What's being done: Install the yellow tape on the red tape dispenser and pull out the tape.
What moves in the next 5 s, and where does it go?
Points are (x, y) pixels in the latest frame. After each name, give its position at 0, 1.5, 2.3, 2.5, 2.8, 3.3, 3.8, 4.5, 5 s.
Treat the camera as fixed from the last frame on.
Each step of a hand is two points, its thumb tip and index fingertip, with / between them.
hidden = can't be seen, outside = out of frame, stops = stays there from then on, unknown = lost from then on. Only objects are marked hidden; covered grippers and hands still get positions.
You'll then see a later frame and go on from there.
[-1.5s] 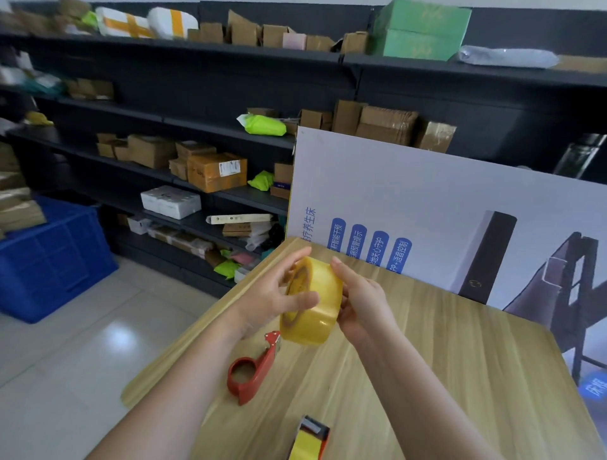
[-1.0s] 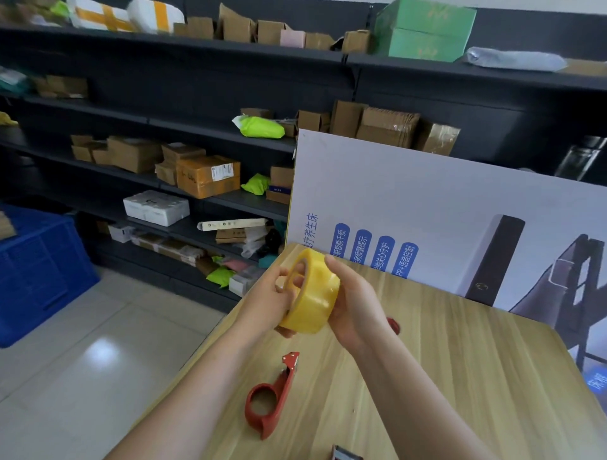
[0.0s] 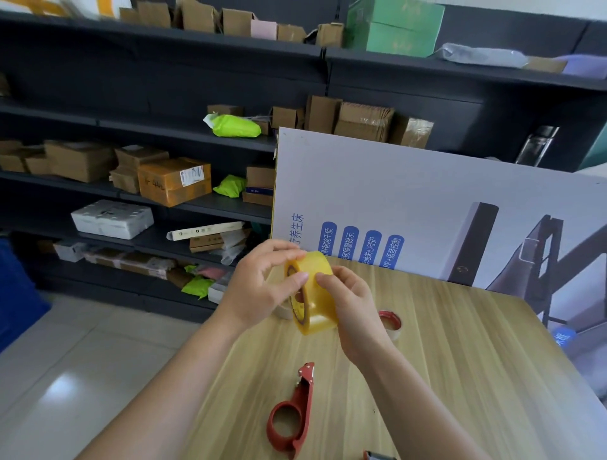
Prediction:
yellow tape roll: (311, 292) (277, 311) (274, 368) (270, 405) (273, 415) (286, 410) (295, 419) (286, 401) (285, 388)
red tape dispenser: (293, 414) (293, 414) (293, 414) (293, 414) (299, 405) (302, 400) (304, 397) (305, 384) (309, 380)
left hand: (307, 273)/(309, 257) (257, 271)/(253, 280) (273, 347)/(273, 347) (274, 380)/(278, 374) (276, 392)/(283, 386) (291, 389)/(299, 381) (298, 399)/(299, 393) (292, 369)/(285, 370) (280, 348)/(287, 371)
right hand: (316, 277)/(310, 271) (273, 301)/(276, 294) (297, 338)/(298, 348) (307, 389)/(318, 392) (316, 411)/(314, 419) (331, 397)/(328, 401) (316, 395)/(317, 394) (269, 416)/(284, 415) (272, 403)/(281, 403)

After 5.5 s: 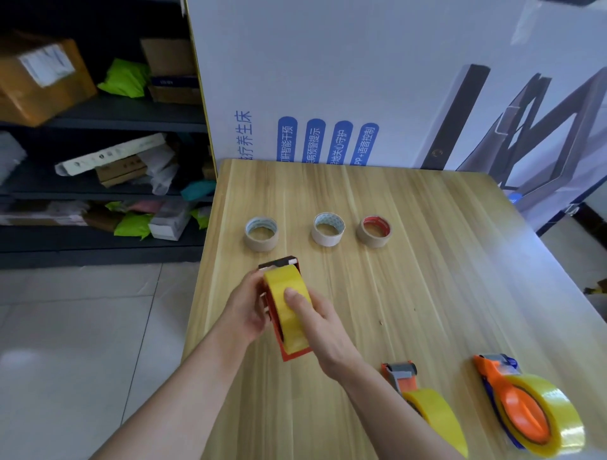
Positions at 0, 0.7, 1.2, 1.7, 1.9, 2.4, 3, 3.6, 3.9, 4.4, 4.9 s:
yellow tape roll: (289, 306) (279, 281) (282, 264) (282, 268) (283, 268) (282, 296) (281, 298) (269, 297) (277, 294) (286, 294) (288, 295)
red tape dispenser: (282, 309) (253, 258) (238, 244) (249, 265) hidden (260, 405) (274, 325) (245, 321) (245, 334) (262, 327) (278, 335)
left hand: (274, 270)/(281, 271) (243, 203)/(256, 185) (274, 224)/(276, 218) (246, 180)/(244, 193) (242, 165)/(237, 176) (240, 125)/(235, 138) (231, 106)/(236, 132) (164, 59)/(181, 72) (114, 14)/(135, 36) (125, 18)/(146, 38) (154, 130)/(166, 146)
right hand: (285, 295)/(274, 306) (268, 270)/(259, 269) (272, 233)/(258, 242) (267, 255)/(265, 261) (275, 267)/(266, 263) (280, 248)/(270, 287) (258, 279)/(264, 283) (258, 287)/(255, 289) (265, 260)/(268, 277) (274, 263)/(274, 281) (293, 265)/(289, 263)

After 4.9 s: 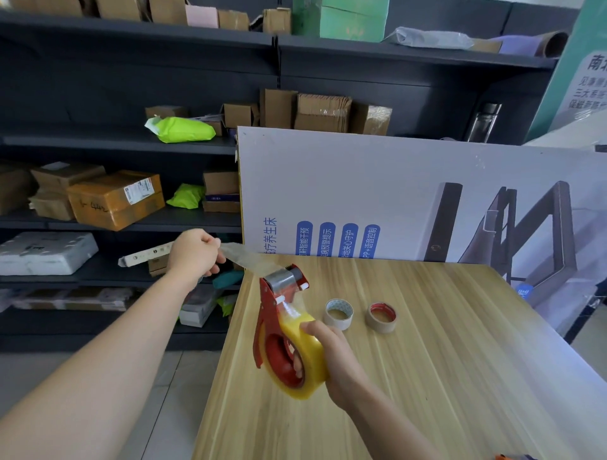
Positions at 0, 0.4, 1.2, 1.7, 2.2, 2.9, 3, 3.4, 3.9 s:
yellow tape roll: (294, 353) (299, 349) (301, 347) (317, 368) (357, 456) outside outside outside outside
red tape dispenser: (278, 328) (284, 325) (290, 327) (307, 345) (336, 429) outside outside outside outside
left hand: (214, 237)/(219, 246) (238, 299)/(242, 307) (273, 329)/(283, 335) (287, 358)/(300, 373) (319, 457)/outside outside outside outside outside
right hand: (297, 325)/(297, 330) (312, 316)/(301, 335) (316, 312)/(301, 329) (327, 331)/(312, 349) (355, 410)/(341, 424) outside outside outside outside

